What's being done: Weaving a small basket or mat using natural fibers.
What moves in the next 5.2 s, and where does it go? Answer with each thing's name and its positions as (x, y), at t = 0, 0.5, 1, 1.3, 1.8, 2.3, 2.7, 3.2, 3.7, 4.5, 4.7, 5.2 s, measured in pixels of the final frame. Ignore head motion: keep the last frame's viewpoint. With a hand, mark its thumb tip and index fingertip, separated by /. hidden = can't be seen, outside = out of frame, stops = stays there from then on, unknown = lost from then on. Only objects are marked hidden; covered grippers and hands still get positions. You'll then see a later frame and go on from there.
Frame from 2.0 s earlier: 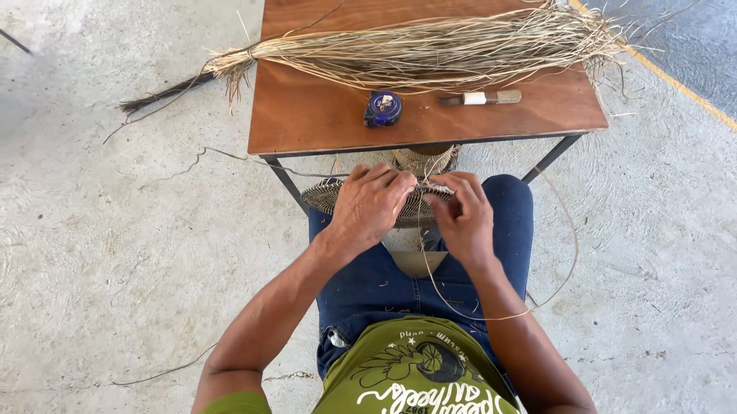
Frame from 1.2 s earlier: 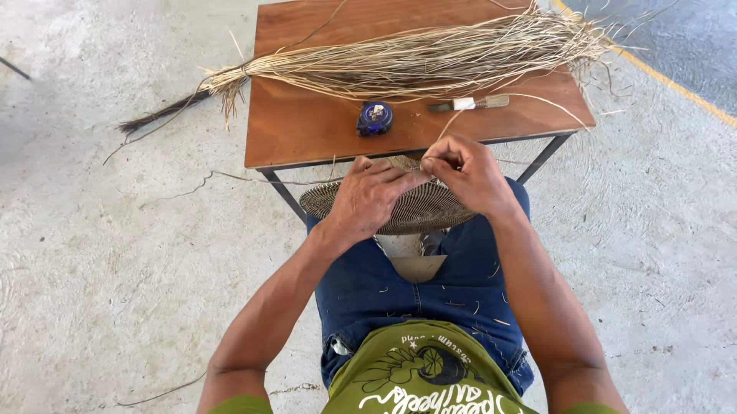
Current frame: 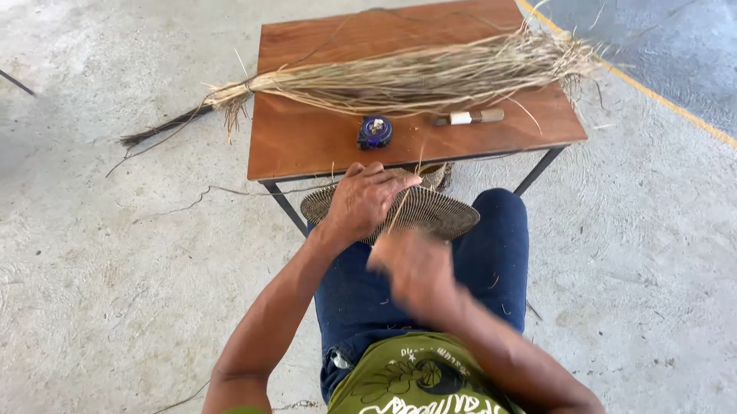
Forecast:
pale weaving strand: (400, 209) (428, 284) (442, 218) (464, 203) (453, 197) (438, 146) (469, 127) (434, 129) (413, 219) (474, 208) (424, 153) (402, 129)
long dark fiber strand: (230, 191) (220, 204) (230, 198) (227, 199) (227, 199) (229, 189) (237, 192) (233, 193) (229, 196) (225, 200) (221, 194) (227, 197)
left hand: (395, 192)/(418, 177) (407, 212)/(424, 197) (399, 211)/(406, 194) (400, 212)/(406, 192) (395, 213)/(399, 197) (396, 198)/(398, 189) (395, 198)/(396, 191) (396, 197)/(412, 181) (395, 192)/(406, 174) (395, 191)/(404, 175) (393, 196)/(405, 171) (392, 192)/(397, 176)
right hand: (391, 263)/(379, 258) (423, 175)/(434, 150) (419, 179)/(416, 171) (418, 182)/(419, 176) (411, 191)/(412, 172) (424, 204)/(433, 194) (428, 187)/(418, 177) (421, 183)/(422, 174) (422, 240)/(424, 235) (451, 221)/(451, 204) (402, 206)/(406, 192) (420, 206)/(427, 187)

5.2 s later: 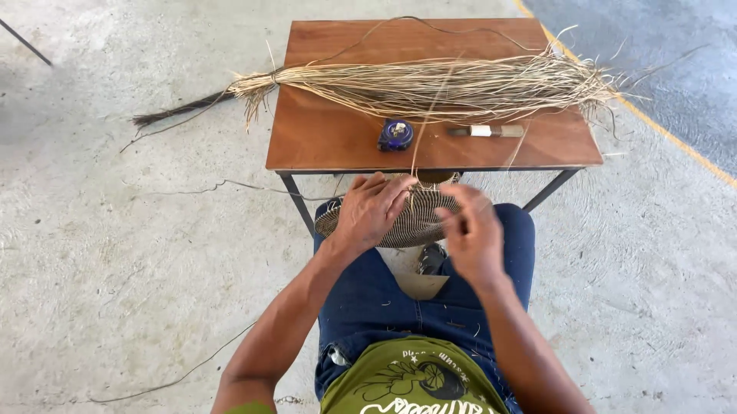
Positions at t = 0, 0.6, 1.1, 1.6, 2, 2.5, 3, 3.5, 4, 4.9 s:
pale weaving strand: (421, 132) (436, 133) (444, 122) (440, 127) (517, 285) (455, 227) (484, 222) (482, 221) (464, 210) (508, 146)
blue-handled awl: hidden hidden (454, 224) (527, 270) (635, 339) hidden hidden hidden hidden hidden
left hand: (406, 194)/(412, 178) (406, 207)/(408, 198) (412, 204)/(435, 187) (408, 205)/(429, 183) (410, 204)/(432, 186) (408, 217)/(427, 198) (411, 216)/(416, 199) (412, 217)/(413, 205) (419, 197)/(417, 191) (419, 207)/(419, 200)
right hand: (434, 209)/(443, 191) (427, 187)/(427, 184) (434, 169)/(437, 172) (424, 205)/(429, 196) (508, 268)/(503, 265) (424, 182)/(422, 175) (428, 189)/(429, 186) (425, 196)/(422, 194) (477, 221)/(488, 217) (437, 195)/(437, 192)

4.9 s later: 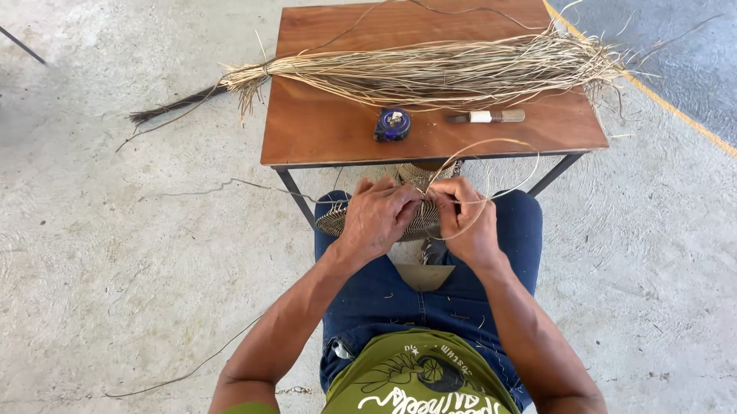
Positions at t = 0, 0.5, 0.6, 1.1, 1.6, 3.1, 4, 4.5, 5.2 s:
round woven fiber mat: (405, 219) (401, 220) (402, 221) (402, 220) (400, 213) (404, 230) (399, 239) (402, 236) (407, 234)
pale weaving strand: (507, 141) (441, 161) (441, 153) (438, 143) (444, 223) (419, 315) (587, 326) stops
long dark fiber strand: (248, 183) (241, 187) (239, 184) (238, 189) (239, 192) (243, 171) (210, 218) (185, 208) (221, 177)
left hand: (417, 204)/(417, 196) (410, 207)/(430, 188) (413, 210)/(431, 189) (414, 203)/(425, 185) (409, 194)/(422, 176) (400, 228)/(400, 212) (388, 249)/(360, 253) (398, 256)/(373, 250) (405, 250)/(381, 253)
right hand: (436, 192)/(436, 189) (441, 200)/(441, 194) (422, 220)/(426, 210) (440, 227)/(450, 206) (489, 256)/(480, 252) (434, 233)/(436, 222) (425, 253)/(427, 244) (423, 250)/(427, 243) (425, 247)/(428, 238)

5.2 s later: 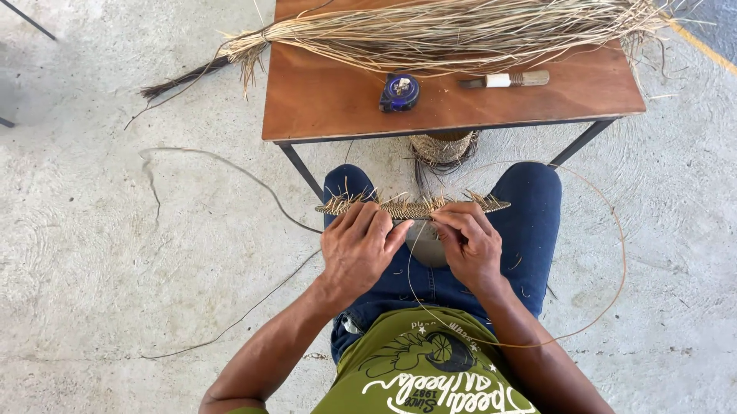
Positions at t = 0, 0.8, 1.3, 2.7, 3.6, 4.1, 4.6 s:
round woven fiber mat: (413, 210) (412, 208) (410, 210) (406, 211) (409, 205) (403, 185) (408, 186)
pale weaving strand: (605, 310) (588, 296) (604, 304) (594, 303) (586, 298) (567, 269) (524, 173)
long dark fiber strand: (213, 155) (244, 170) (239, 167) (223, 206) (243, 174) (233, 129) (231, 126)
left hand: (411, 228)/(385, 231) (411, 221)/(406, 204) (404, 232)/(397, 217) (407, 230)/(386, 226) (405, 211)/(404, 202) (434, 164)/(434, 156) (437, 170)/(432, 165)
right hand: (434, 223)/(437, 214) (441, 212)/(447, 204) (439, 225)/(442, 214) (438, 228)/(427, 217) (445, 212)/(455, 198) (456, 174)/(468, 166) (462, 164)/(465, 159)

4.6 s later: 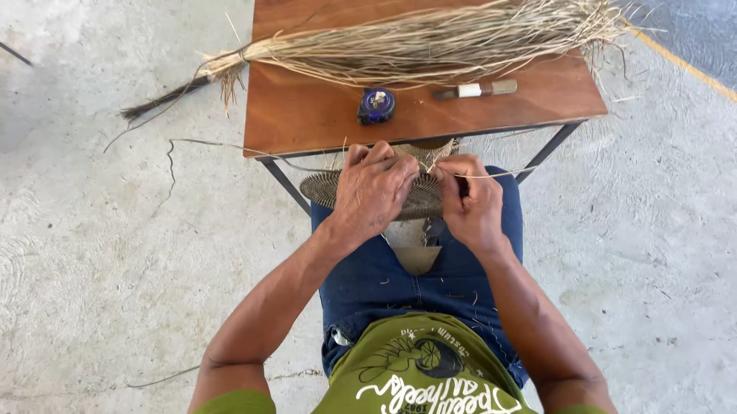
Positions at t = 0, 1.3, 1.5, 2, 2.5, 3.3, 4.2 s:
pale weaving strand: (501, 175) (413, 197) (542, 281) (442, 233) (467, 244) (486, 127) (471, 138)
long dark fiber strand: (217, 144) (204, 138) (199, 141) (203, 131) (210, 128) (200, 146) (198, 145)
blue-handled awl: hidden hidden (709, 383) (531, 262) (456, 211) hidden hidden
left hand: (419, 176)/(414, 172) (402, 168)/(432, 151) (408, 171)/(430, 156) (401, 178)/(428, 162) (406, 171)/(411, 160) (400, 156)/(402, 152) (400, 177)/(423, 165)
right hand: (442, 169)/(445, 165) (435, 226)/(425, 227) (489, 277)/(475, 262) (426, 138)/(422, 135) (430, 153)/(432, 149) (510, 128)/(529, 112) (419, 153)/(417, 153)

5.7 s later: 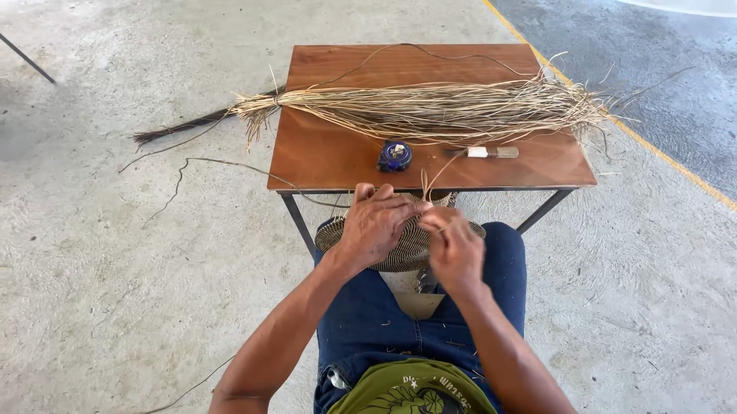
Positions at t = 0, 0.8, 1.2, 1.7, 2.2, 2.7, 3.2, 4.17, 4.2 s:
pale weaving strand: (435, 178) (472, 211) (474, 149) (421, 98) (440, 234) (396, 287) (415, 256) (495, 235) (487, 235)
left hand: (407, 216)/(427, 205) (411, 212)/(414, 206) (411, 212)/(410, 209) (408, 201)/(429, 190) (408, 217)/(429, 201) (412, 229)/(431, 220) (415, 224)/(412, 217) (407, 227)/(413, 218) (407, 227)/(413, 218)
right hand: (428, 222)/(428, 221) (433, 210)/(436, 205) (430, 197)/(434, 194) (431, 211)/(437, 202) (452, 245)/(445, 246) (428, 192)/(424, 181) (428, 197)/(426, 189) (427, 210)/(424, 206) (427, 209)/(423, 207)

